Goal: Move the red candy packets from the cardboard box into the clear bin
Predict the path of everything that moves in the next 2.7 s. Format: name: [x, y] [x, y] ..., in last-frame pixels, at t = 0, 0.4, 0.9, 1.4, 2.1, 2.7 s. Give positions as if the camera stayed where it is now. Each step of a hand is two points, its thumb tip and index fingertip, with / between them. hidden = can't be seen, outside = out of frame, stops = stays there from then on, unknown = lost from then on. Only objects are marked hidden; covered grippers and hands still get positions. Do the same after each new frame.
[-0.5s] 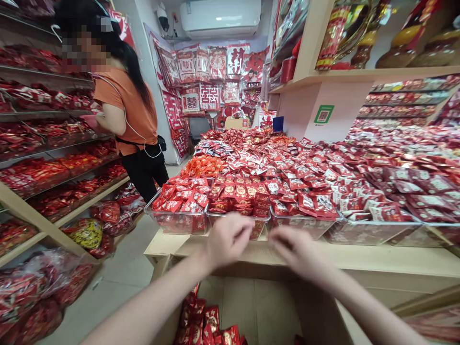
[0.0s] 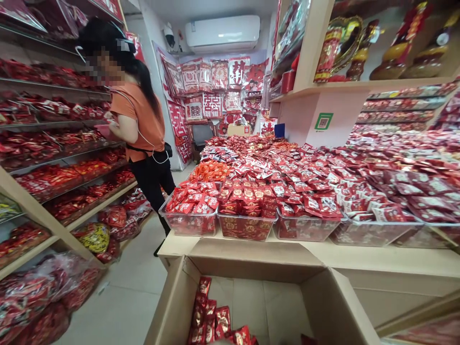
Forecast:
red candy packets with gold print: hidden [248, 340] [264, 289] [261, 249] [257, 257] [264, 267]

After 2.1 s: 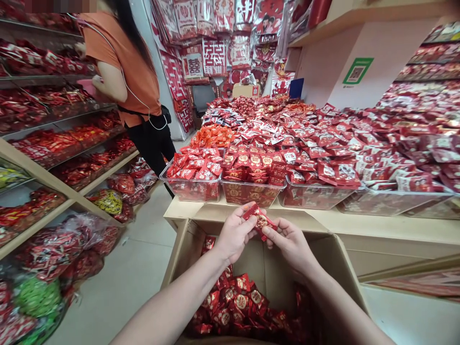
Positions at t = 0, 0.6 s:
red candy packets with gold print: [259, 221] [265, 230]
left hand: [258, 217]/[256, 206] [264, 228]/[258, 230]

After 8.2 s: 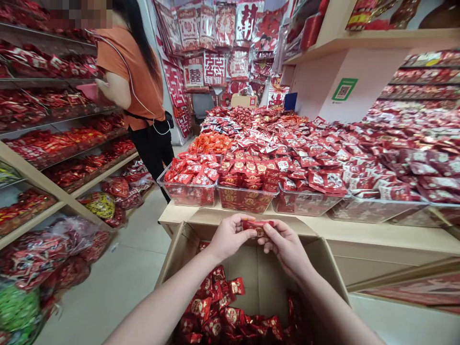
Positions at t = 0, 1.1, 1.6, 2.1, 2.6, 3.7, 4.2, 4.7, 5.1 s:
red candy packets with gold print: [257, 228] [253, 235] [242, 229] [259, 154] [255, 158] hidden hidden hidden hidden
left hand: [259, 233]/[255, 220] [251, 229]/[249, 219] [233, 209]/[235, 209] [235, 213]/[236, 214] [235, 215]/[237, 216] [243, 237]/[244, 242] [227, 306]/[224, 295] [239, 294]/[227, 282] [257, 238]/[257, 242]
right hand: [266, 226]/[263, 224] [261, 237]/[263, 235] [257, 241]/[245, 236] [256, 152]/[257, 154] [257, 157]/[253, 158] [265, 234]/[255, 237] unknown

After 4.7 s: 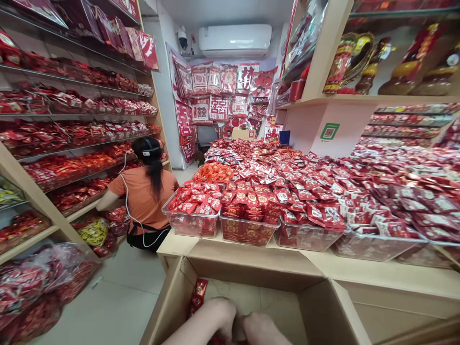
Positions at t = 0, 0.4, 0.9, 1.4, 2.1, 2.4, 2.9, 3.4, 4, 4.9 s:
red candy packets with gold print: hidden [263, 279] [263, 268] [260, 274] [261, 264] [260, 259] [260, 261] [281, 201] [274, 177] hidden
left hand: outside/[231, 332] [264, 275]/[264, 280] [259, 262]/[260, 266] [261, 266]/[264, 272] [260, 262]/[257, 263] [264, 267]/[263, 261] [263, 268]/[263, 264] [262, 271]/[263, 268] [264, 287]/[270, 287] [265, 298]/[274, 297]
right hand: [239, 340]/[245, 340] [270, 276]/[270, 280] [269, 273]/[270, 275] [268, 273]/[265, 284] [268, 268]/[264, 269] [271, 266]/[266, 268] [269, 270]/[264, 263] [285, 196]/[283, 194] [271, 178]/[271, 178] [266, 182]/[262, 184]

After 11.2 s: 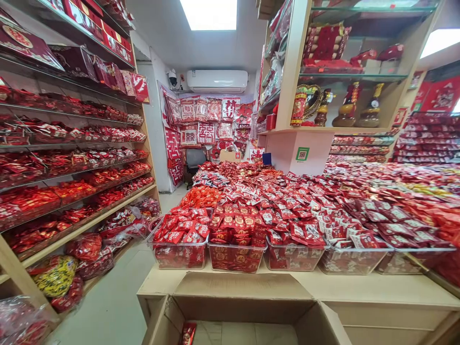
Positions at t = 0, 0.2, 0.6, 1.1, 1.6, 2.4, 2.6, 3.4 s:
red candy packets with gold print: hidden [243, 343] [260, 307] [252, 315] [252, 306] [251, 287] [248, 207] [240, 206]

